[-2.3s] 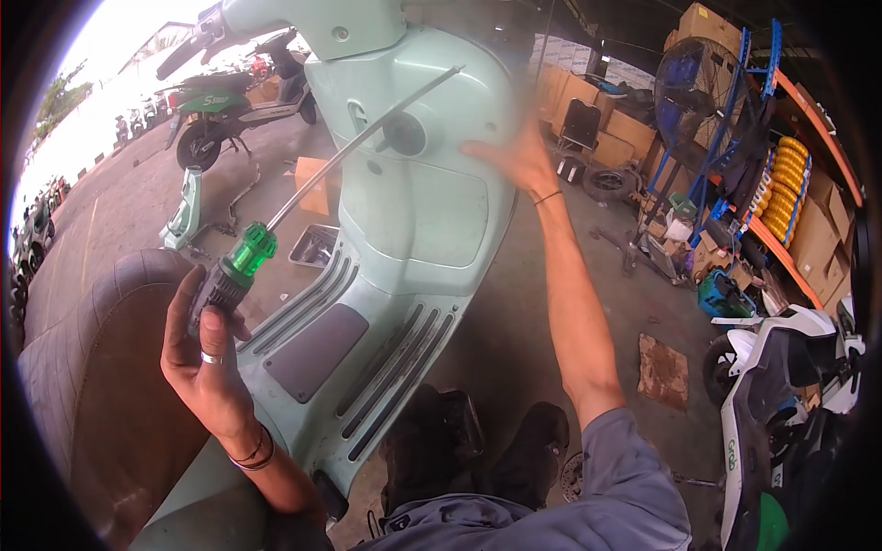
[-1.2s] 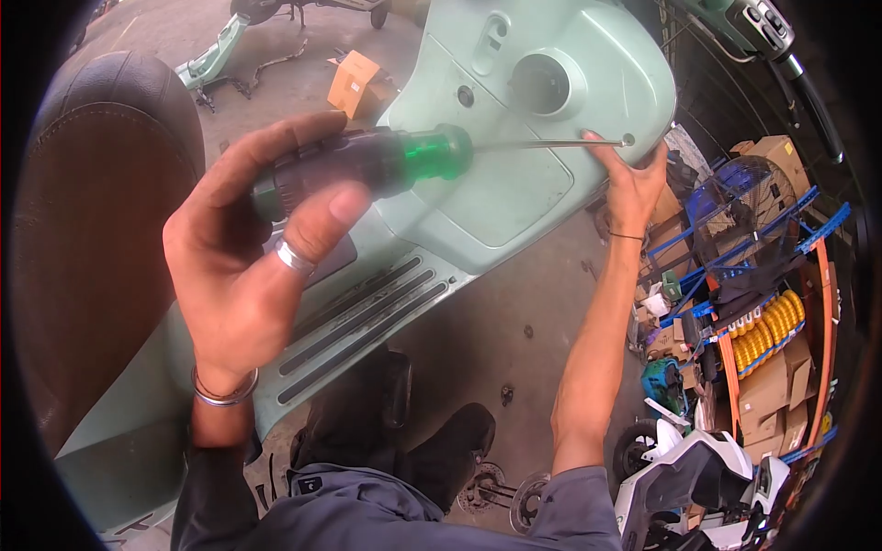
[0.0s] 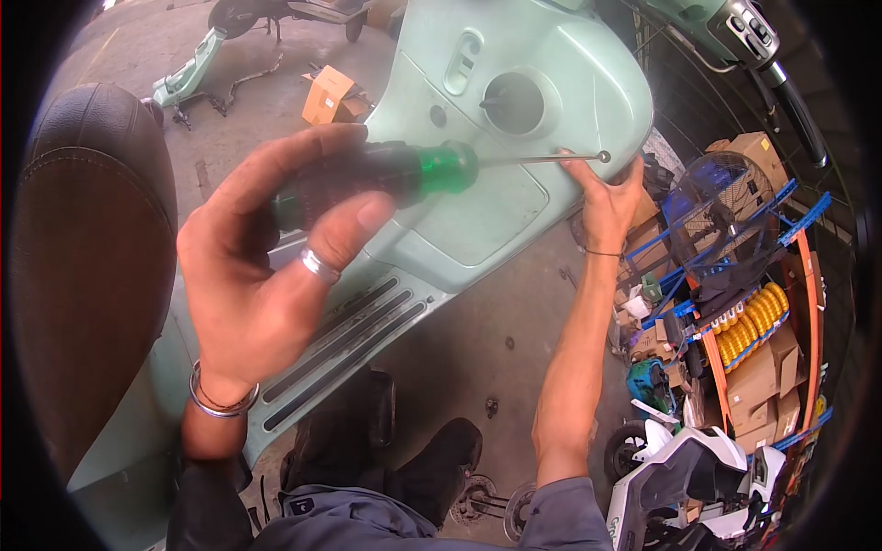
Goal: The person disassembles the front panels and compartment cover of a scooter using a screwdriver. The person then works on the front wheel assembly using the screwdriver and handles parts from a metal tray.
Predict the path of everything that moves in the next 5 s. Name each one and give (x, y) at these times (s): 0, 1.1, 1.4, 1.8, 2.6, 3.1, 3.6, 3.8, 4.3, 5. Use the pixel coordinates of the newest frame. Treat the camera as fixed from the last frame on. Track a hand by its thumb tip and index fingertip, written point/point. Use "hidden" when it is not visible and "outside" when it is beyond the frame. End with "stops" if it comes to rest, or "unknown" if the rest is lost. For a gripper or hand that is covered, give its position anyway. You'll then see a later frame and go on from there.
green and black screwdriver: (446, 167) (554, 148) (595, 151) (603, 146) (650, 193) (573, 151) (569, 143) (553, 160) (554, 150) (466, 142)
left hand: (380, 217)/(344, 137) (486, 205)/(473, 75) (531, 209)/(571, 76) (570, 123)/(543, 52) (696, 207)/outside (533, 174)/(576, 119) (530, 159)/(570, 94) (568, 152)/(525, 76) (519, 177)/(553, 113) (426, 177)/(453, 96)

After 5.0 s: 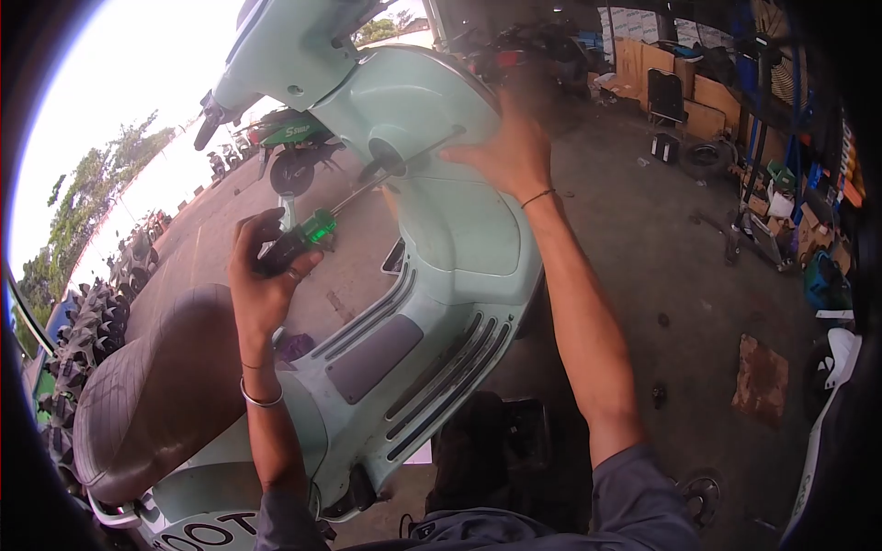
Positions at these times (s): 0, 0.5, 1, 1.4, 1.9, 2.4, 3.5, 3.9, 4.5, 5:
green and black screwdriver: (318, 227) (319, 245) (290, 245) (296, 246) (280, 201) (291, 197) (296, 218) (306, 215) (316, 231) (258, 258)
left hand: (310, 257)/(287, 221) (300, 261)/(280, 251) (326, 282)/(256, 260) (334, 282)/(266, 256) (269, 238)/(252, 204) (272, 224)/(253, 190) (272, 205)/(266, 202) (293, 248)/(278, 218) (309, 258)/(292, 228) (207, 259)/(221, 225)
right hand: (449, 155)/(494, 92) (446, 155)/(487, 92) (438, 151)/(469, 101) (436, 153)/(465, 99) (444, 150)/(478, 99) stops

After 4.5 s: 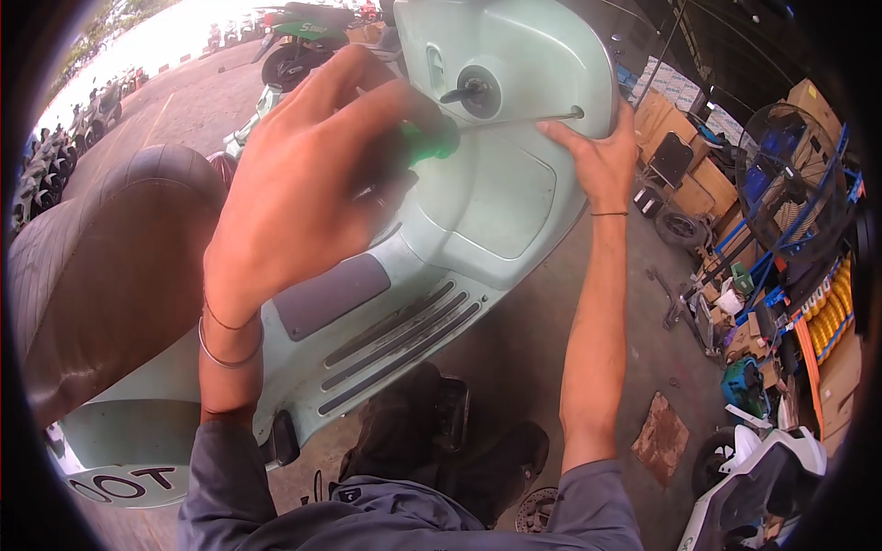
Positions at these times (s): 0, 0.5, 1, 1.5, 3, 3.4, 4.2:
green and black screwdriver: (433, 138) (353, 132) (286, 145) (334, 102) (413, 69) (442, 85) (436, 109)
left hand: (393, 165)/(403, 116) (244, 98)/(288, 59) (226, 93)/(286, 57) (216, 31)/(291, 83) (232, 109)/(312, 21) (208, 160)/(337, 48) (267, 139)/(325, 128)

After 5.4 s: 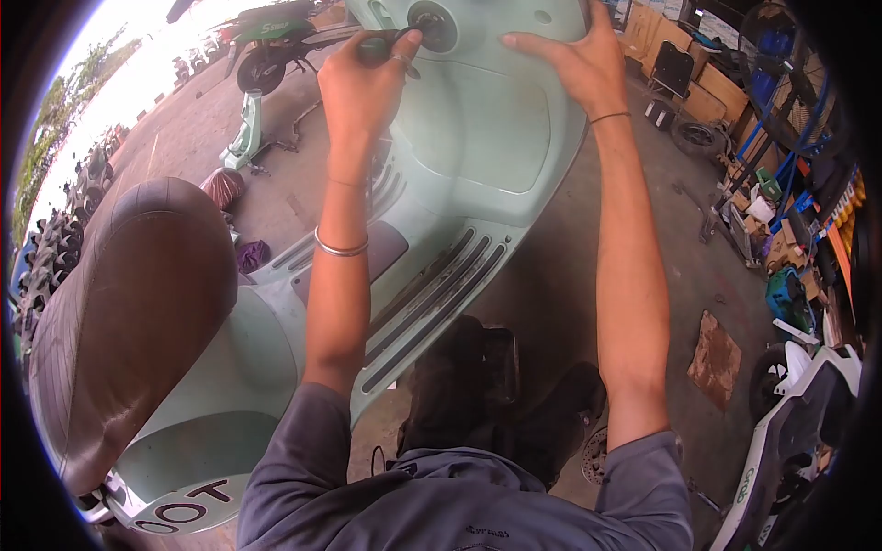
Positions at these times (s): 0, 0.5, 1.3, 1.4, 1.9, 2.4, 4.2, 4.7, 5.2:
green and black screwdriver: (383, 52) (381, 53) (369, 180) (369, 186) (366, 177) (389, 189) hidden hidden (381, 345)
black-headed key: (408, 32) (406, 34) (377, 93) (380, 96) (377, 85) (401, 105) hidden (337, 215) (337, 215)
mint green compartment cover: (475, 124) (475, 124) (475, 124) (475, 124) (475, 124) (475, 124) hidden (385, 190) (385, 190)
left hand: (421, 38)/(400, 43) (417, 34)/(403, 53) (379, 102)/(376, 108) (383, 104)/(378, 110) (381, 90)/(375, 92) (408, 116)/(403, 125) unknown

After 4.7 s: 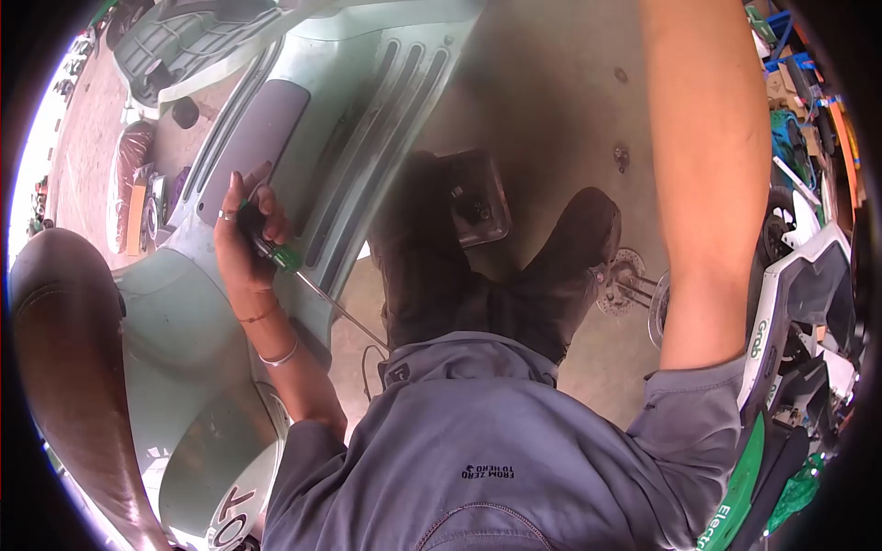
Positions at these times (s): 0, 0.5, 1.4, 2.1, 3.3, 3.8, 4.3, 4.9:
green and black screwdriver: hidden (309, 245) (287, 231) (271, 210) (274, 210) (260, 198) (229, 117) outside
small metal screw: hidden hidden hidden hidden (444, 148) (530, 37) hidden outside

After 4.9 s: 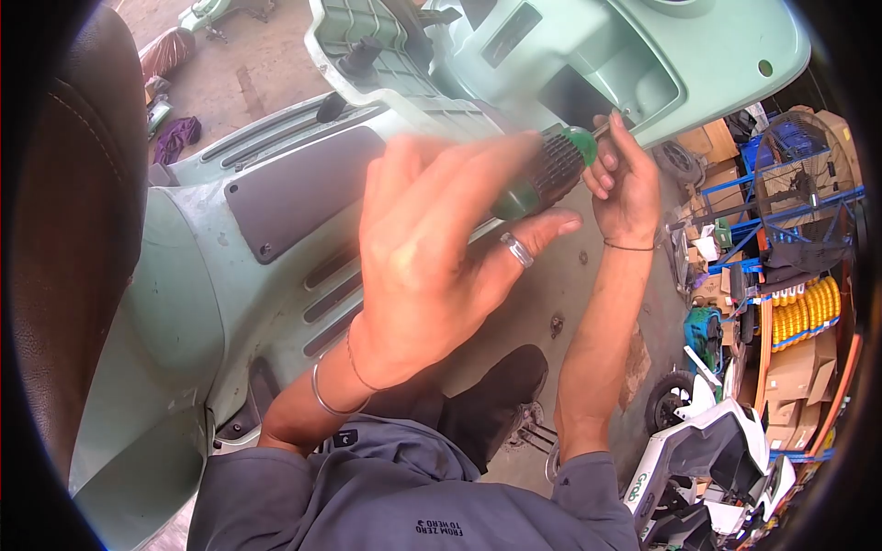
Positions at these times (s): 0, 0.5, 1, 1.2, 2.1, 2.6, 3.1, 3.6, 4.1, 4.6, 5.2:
green and black screwdriver: (580, 146) (591, 141) (599, 142) (598, 137) (590, 55) (614, 84) (551, 56) (553, 63) (593, 77) (539, 73) (540, 80)
left hand: (549, 229)/(522, 140) (559, 203)/(540, 134) (572, 202)/(552, 138) (572, 190)/(564, 129) (615, 88)/(597, 20) (571, 102)/(586, 65) (535, 47)/(550, 10) (523, 86)/(529, 51) (518, 87)/(536, 65) (510, 80)/(522, 46) (506, 86)/(518, 61)
right hand: (621, 117)/(596, 123) (629, 119)/(608, 121) (632, 121)/(612, 122) (633, 117)/(611, 120) (652, 91)/(574, 49) (633, 132)/(577, 71) (621, 145)/(564, 92) (616, 166)/(558, 92) (625, 143)/(569, 85) (620, 155)/(553, 95) (615, 154)/(583, 96)

